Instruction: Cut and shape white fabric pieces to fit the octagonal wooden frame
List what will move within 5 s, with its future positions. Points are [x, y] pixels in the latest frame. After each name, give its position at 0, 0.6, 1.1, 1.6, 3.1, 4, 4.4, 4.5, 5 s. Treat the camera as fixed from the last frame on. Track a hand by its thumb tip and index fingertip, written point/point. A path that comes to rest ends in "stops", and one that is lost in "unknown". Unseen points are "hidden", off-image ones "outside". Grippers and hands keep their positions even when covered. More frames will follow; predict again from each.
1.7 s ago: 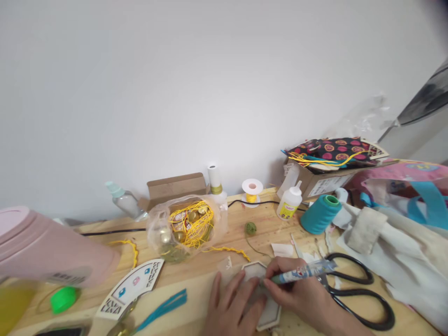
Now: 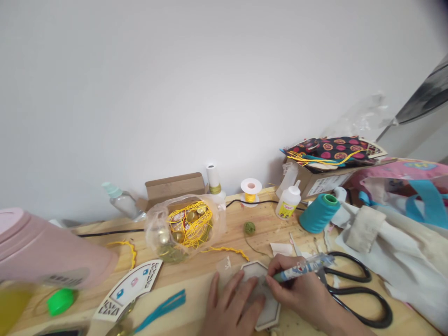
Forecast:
left hand: [250, 312]/[263, 298] [250, 310]/[264, 296] [250, 309]/[264, 298] [251, 309]/[265, 296] [256, 317]/[266, 298] [257, 320]/[267, 298] [255, 315]/[268, 297] stops
right hand: [268, 276]/[268, 284] [268, 279]/[268, 285] [271, 279]/[270, 285] [271, 282]/[270, 289] [268, 280]/[268, 289] [267, 280]/[266, 288] [266, 284]/[266, 291] [266, 285]/[266, 292] [266, 277]/[268, 286]

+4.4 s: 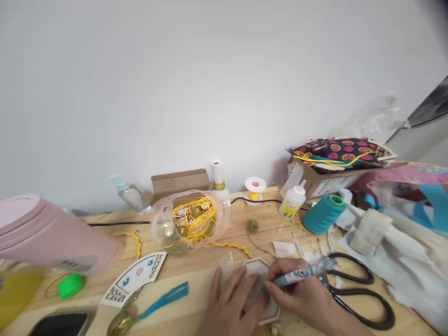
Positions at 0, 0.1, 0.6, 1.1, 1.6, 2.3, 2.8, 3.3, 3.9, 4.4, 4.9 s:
blue and white patterned pen: [302, 273] [303, 273] [306, 268] [304, 272] [302, 274] [308, 266] [302, 271] [302, 271] [300, 272] [302, 271] [305, 268]
left hand: [256, 309]/[269, 293] [255, 308]/[269, 293] [254, 309]/[268, 296] [259, 317]/[269, 295] [258, 317]/[270, 293] [258, 316]/[269, 296] [259, 323]/[264, 296] [252, 311]/[266, 297] [253, 312]/[264, 296] [252, 313]/[265, 299] [253, 309]/[264, 297]

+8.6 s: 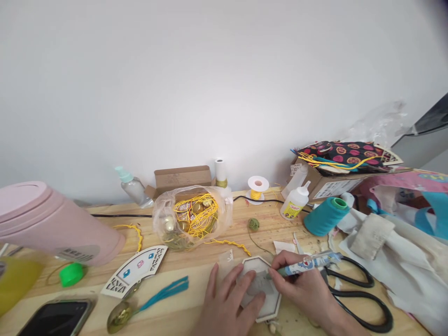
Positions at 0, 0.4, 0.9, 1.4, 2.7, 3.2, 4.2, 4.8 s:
right hand: [271, 269]/[274, 278] [269, 271]/[272, 280] [270, 272]/[272, 281] [268, 273]/[271, 281] [272, 267]/[277, 278] [269, 274]/[271, 282] [265, 279]/[266, 285] [265, 275]/[267, 281]

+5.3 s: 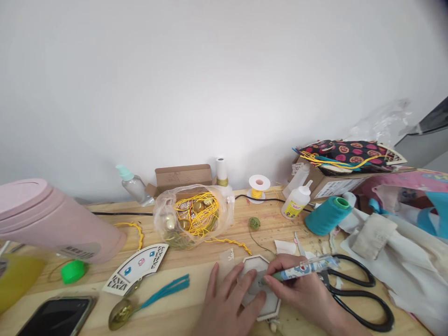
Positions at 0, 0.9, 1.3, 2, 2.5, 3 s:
blue and white patterned pen: [303, 270] [315, 264] [293, 301] [309, 301] [322, 278] [318, 272]
left hand: [249, 307]/[264, 294] [260, 326]/[254, 299] [261, 310]/[258, 305] [259, 292]/[263, 282] [241, 289]/[244, 273] [247, 304]/[254, 293]
right hand: [266, 275]/[267, 280] [274, 262]/[275, 270] [269, 279]/[262, 273] [276, 273]/[274, 272] [279, 267]/[275, 270] [277, 267]/[279, 277]

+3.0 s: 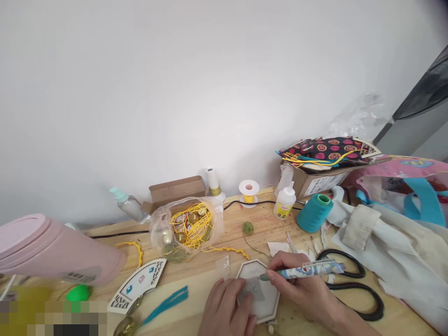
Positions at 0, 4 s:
small translucent gray-white fabric piece: [251, 290] [267, 283]
left hand: [245, 309]/[250, 298] [279, 285]/[261, 263]
right hand: [267, 270]/[271, 280] [285, 286]/[271, 279]

